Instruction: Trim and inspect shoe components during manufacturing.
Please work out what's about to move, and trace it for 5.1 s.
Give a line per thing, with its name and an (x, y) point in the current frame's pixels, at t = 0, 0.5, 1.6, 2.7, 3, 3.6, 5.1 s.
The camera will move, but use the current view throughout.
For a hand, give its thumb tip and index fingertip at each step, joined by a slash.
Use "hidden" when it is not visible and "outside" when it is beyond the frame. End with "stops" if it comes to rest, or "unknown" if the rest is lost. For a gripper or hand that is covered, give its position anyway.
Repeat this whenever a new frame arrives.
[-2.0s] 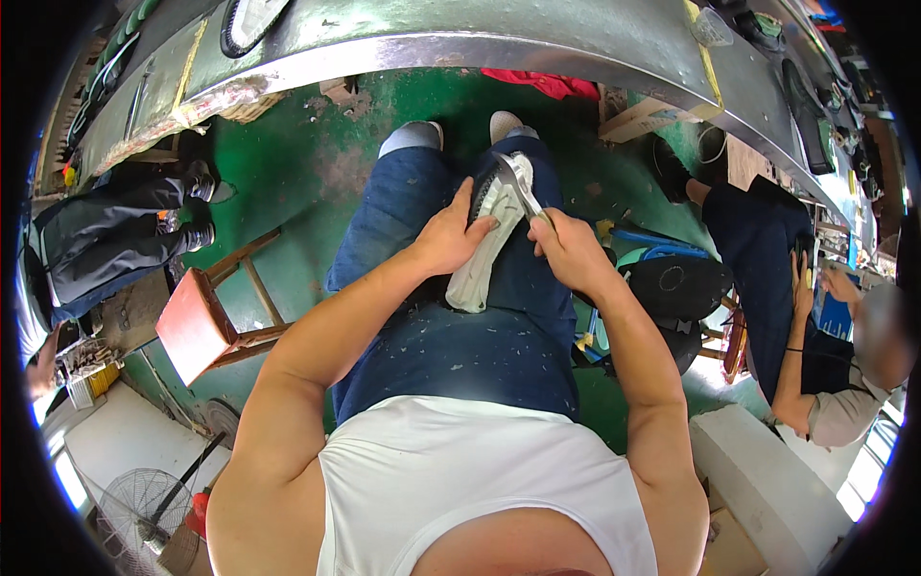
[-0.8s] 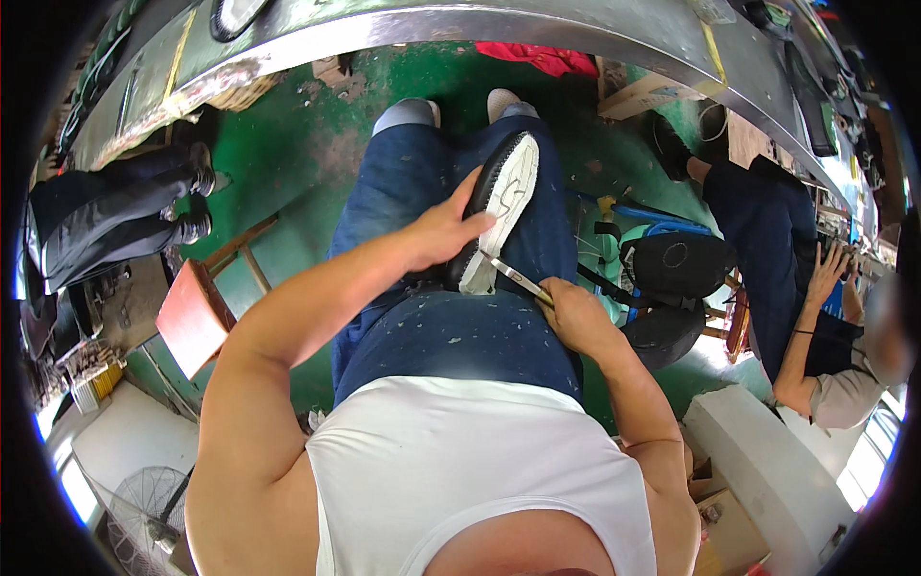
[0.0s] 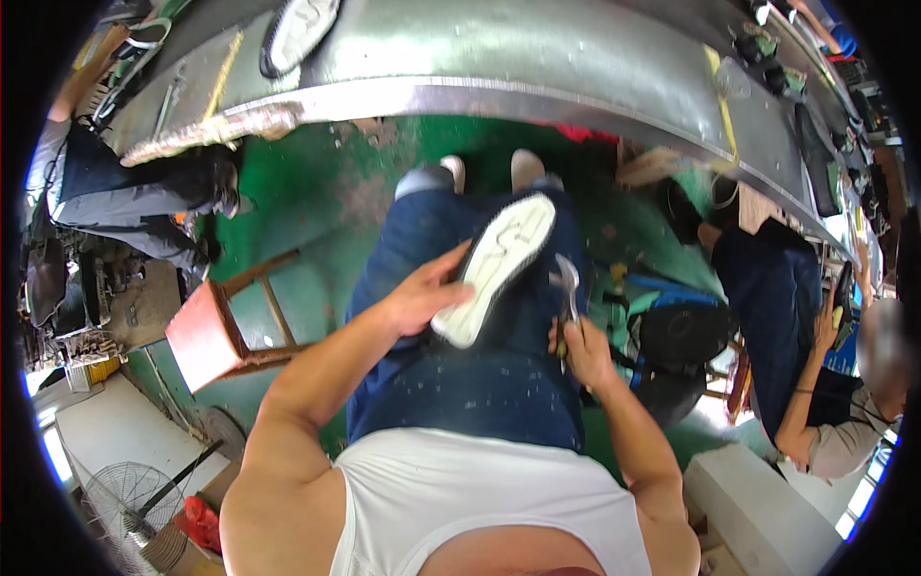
metal lasting pliers: (567, 300) (557, 288) (559, 285) (507, 262) (516, 272) (552, 234) (513, 305)
black and green shoe with white insole: (494, 269) outside outside hidden hidden hidden hidden
black and green shoe with white insole: (299, 32) hidden (391, 164) (463, 283) (468, 284) (485, 279) (511, 265)
left hand: (477, 295)/(479, 244) outside (386, 62)/(404, 30) (458, 235)/(468, 194) (476, 240)/(487, 203) (493, 233)/(501, 199) (475, 239)/(492, 246)
right hand: (567, 321)/(554, 328) (565, 306)/(547, 317) (565, 303)/(548, 312) (507, 293)/(509, 278) (528, 315)/(535, 306) (523, 273)/(549, 263) (524, 335)/(532, 315)

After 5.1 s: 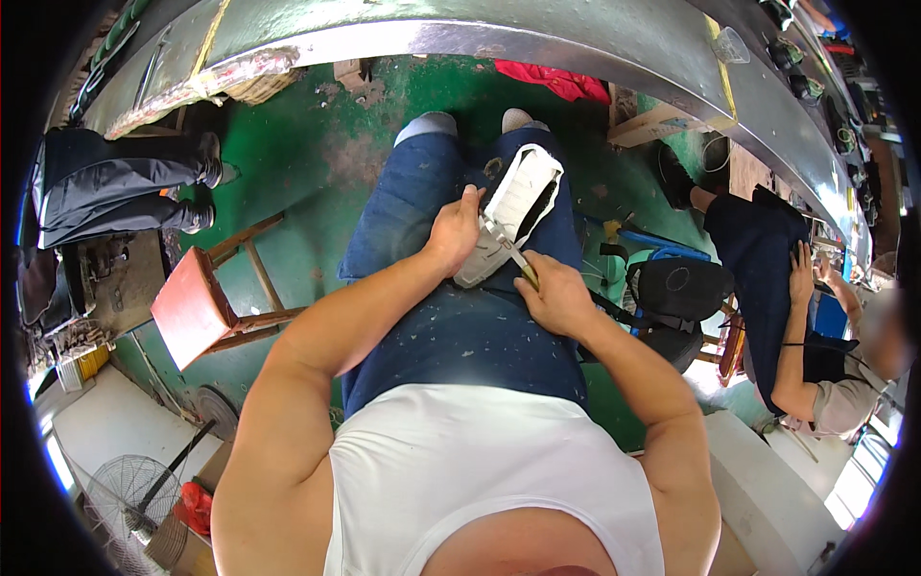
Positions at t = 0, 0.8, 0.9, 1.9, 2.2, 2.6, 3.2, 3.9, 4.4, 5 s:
metal lasting pliers: (512, 252) (573, 206) (559, 195) (583, 237) (578, 232) (546, 244) (545, 232) (535, 217) (536, 233) (573, 235)
black and green shoe with white insole: (508, 213) (511, 219) (515, 217) (505, 191) (498, 222) (512, 219) stops
left hand: (472, 186)/(487, 195) (506, 224)/(525, 184) (516, 231)/(534, 188) (489, 202)/(499, 102) (542, 181)/(533, 141) (498, 204)/(488, 204) (505, 201)/(486, 212) (491, 179)/(513, 195) (520, 185)/(514, 182) (530, 189)/(506, 184)
right hand: (524, 282)/(531, 262) (569, 248)/(572, 248) (560, 223)/(566, 219) (565, 265)/(562, 254) (566, 261)/(564, 251) (553, 276)/(547, 270) (550, 262)/(543, 259) (543, 249)/(555, 249) (528, 261)/(525, 262) (574, 250)/(561, 259)

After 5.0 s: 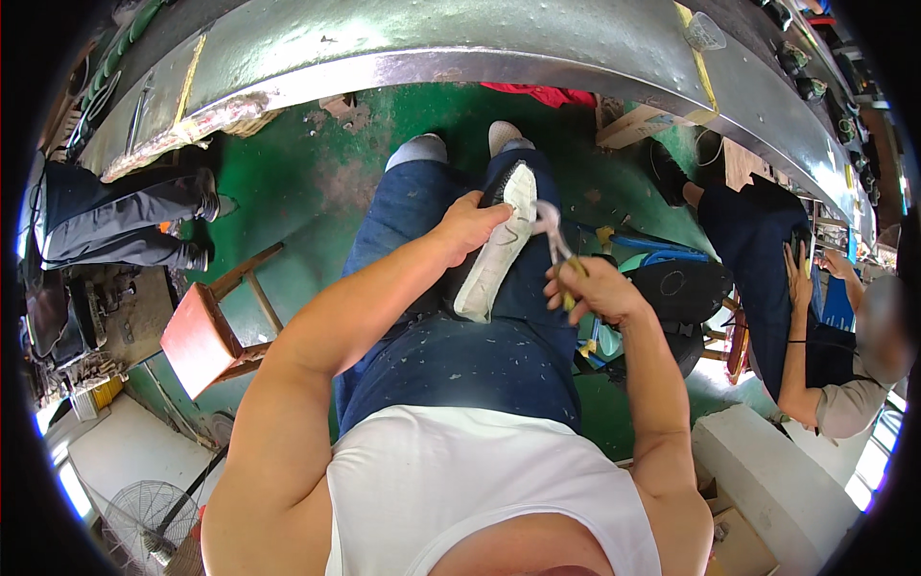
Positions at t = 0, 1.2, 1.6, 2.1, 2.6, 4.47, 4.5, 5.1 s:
metal lasting pliers: (558, 249) (528, 290) (520, 296) (529, 305) (547, 244) (525, 271) (527, 268) (534, 224)
black and green shoe with white insole: (492, 239) (500, 247) (503, 240) (505, 240) (487, 229) outside outside outside
left hand: (512, 206)/(490, 202) (514, 234)/(498, 207) (505, 248)/(486, 200) (487, 288)/(467, 226) (496, 223)/(469, 198) outside outside outside
right hand: (559, 265)/(548, 275) (540, 312)/(552, 297) (536, 320)/(553, 295) (548, 321)/(556, 336) (553, 255)/(538, 264) (537, 252)/(542, 240) (539, 249)/(544, 237) (549, 201)/(552, 193)

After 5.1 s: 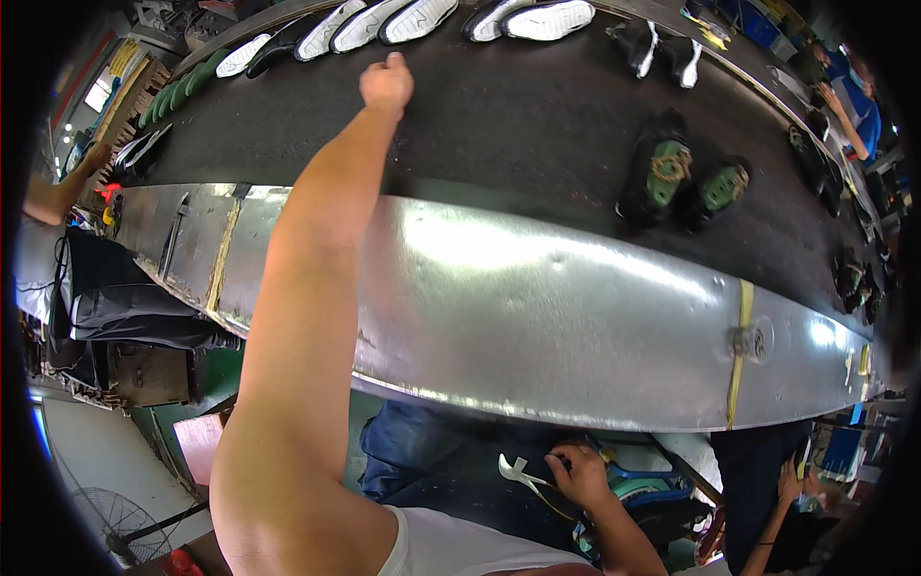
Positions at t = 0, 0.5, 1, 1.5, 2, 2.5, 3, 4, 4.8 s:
metal lasting pliers: (530, 481) (529, 474) (528, 468) (511, 498) (500, 513) (515, 535) (486, 528) (503, 503) (544, 490)
black shoe with white insole: (419, 19) (419, 19) (414, 30) (250, 334) (321, 279) (438, 544) (435, 552) (452, 538) (482, 512)
black shoe with white insole: (367, 24) (367, 24) (371, 27) (223, 260) (251, 388) stops
left hand: (397, 51)/(388, 65) (344, 22)/(346, 36) (389, 48)/(361, 62) (246, 306)/(236, 298) (386, 202)/(365, 171) (454, 493)/(456, 454) (445, 501)/(455, 470) (466, 486)/(478, 459) (458, 510)/(480, 467)
right hand: (548, 462)/(553, 454) (547, 427)/(546, 412) (547, 443)/(547, 428) (528, 476)/(536, 475) (519, 528)/(527, 520) (505, 569)/(501, 549) (483, 553)/(477, 543) (495, 535)/(509, 521) (526, 518)/(544, 500)

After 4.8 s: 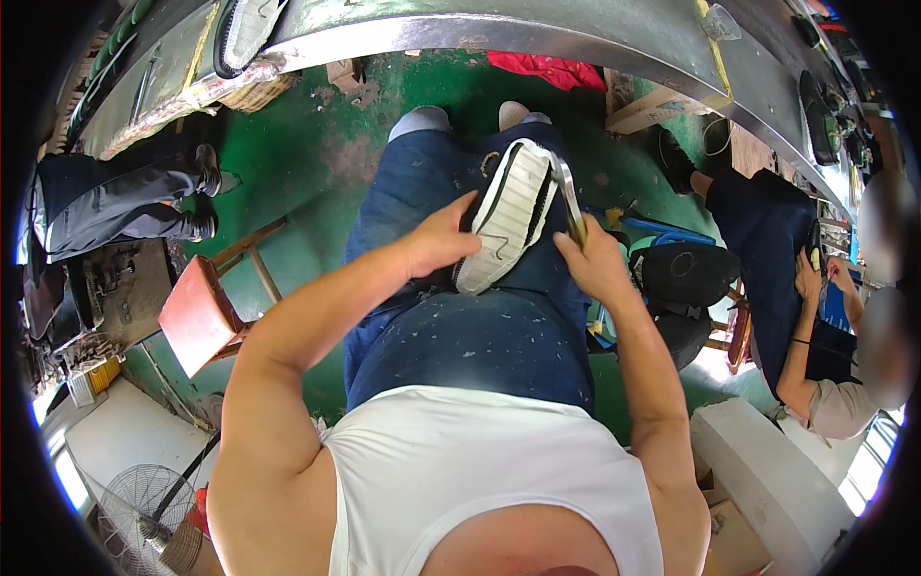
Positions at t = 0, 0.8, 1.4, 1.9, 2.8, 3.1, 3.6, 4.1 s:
metal lasting pliers: (570, 202) (522, 247) (561, 218) (548, 199) (569, 228) (541, 224) (543, 213) (542, 222)
left hand: (475, 243)/(492, 189) (473, 195)/(473, 192) (503, 221)/(521, 186) (492, 237)/(480, 193) (523, 131)/(523, 154) (487, 171)/(507, 170) (491, 191)/(494, 168) (498, 187)/(483, 192)
right hand: (557, 241)/(572, 223) (544, 278)/(544, 247) (575, 249)/(579, 240) (555, 220)/(564, 215) (565, 262)/(566, 247) (563, 259)/(566, 220) (559, 252)/(562, 248) (553, 261)/(547, 257)

